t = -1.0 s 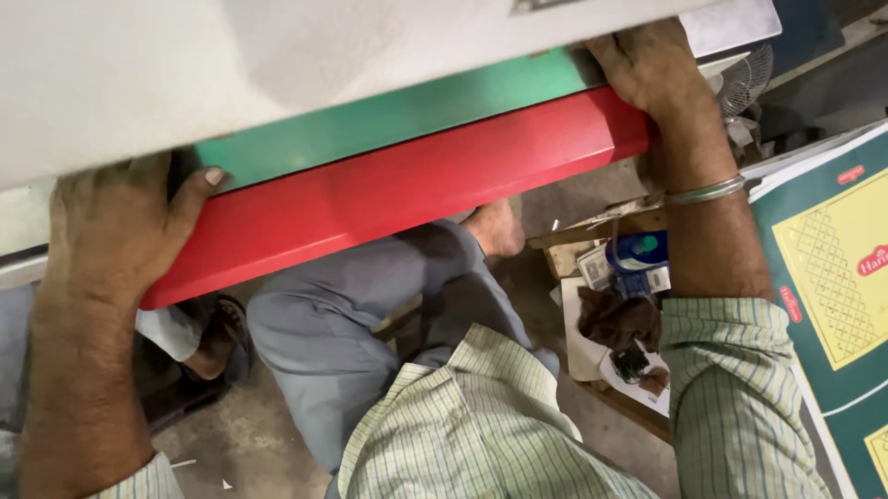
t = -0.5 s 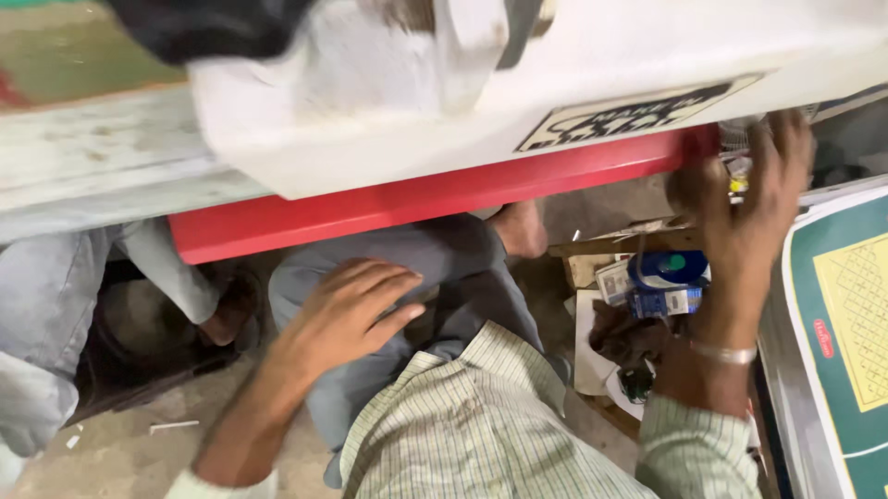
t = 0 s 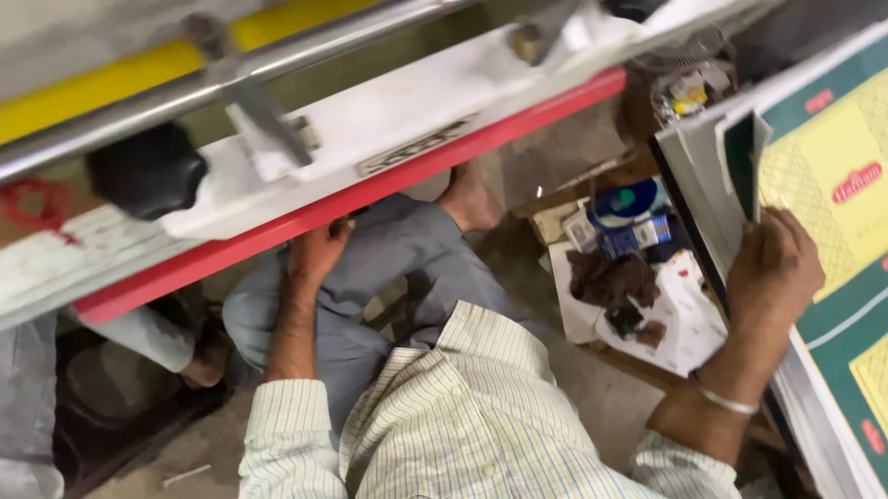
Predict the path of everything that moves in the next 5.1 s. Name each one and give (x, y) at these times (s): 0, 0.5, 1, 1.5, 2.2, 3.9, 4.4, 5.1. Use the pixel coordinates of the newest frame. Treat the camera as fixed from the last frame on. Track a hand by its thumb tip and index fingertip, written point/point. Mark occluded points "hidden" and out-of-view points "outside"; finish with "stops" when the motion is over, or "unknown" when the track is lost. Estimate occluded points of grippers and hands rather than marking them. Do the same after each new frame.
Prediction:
green and yellow printed sheet: (835, 249) (873, 284) outside (840, 242) (820, 230) (323, 121) hidden hidden
green and yellow printed sheet: hidden hidden (798, 238) (798, 238) (798, 238) (798, 238) (798, 238) (838, 241)
left hand: (354, 221)/(342, 212) (345, 223)/(340, 216) (346, 221)/(340, 214) (344, 220)/(338, 213) (351, 226)/(341, 215) (103, 137)/(84, 121) (132, 172)/(103, 148) (362, 229)/(355, 216)
right hand: (751, 240)/(757, 226) (732, 234)/(752, 220) outside (727, 225)/(737, 214) (764, 228)/(761, 221) unknown

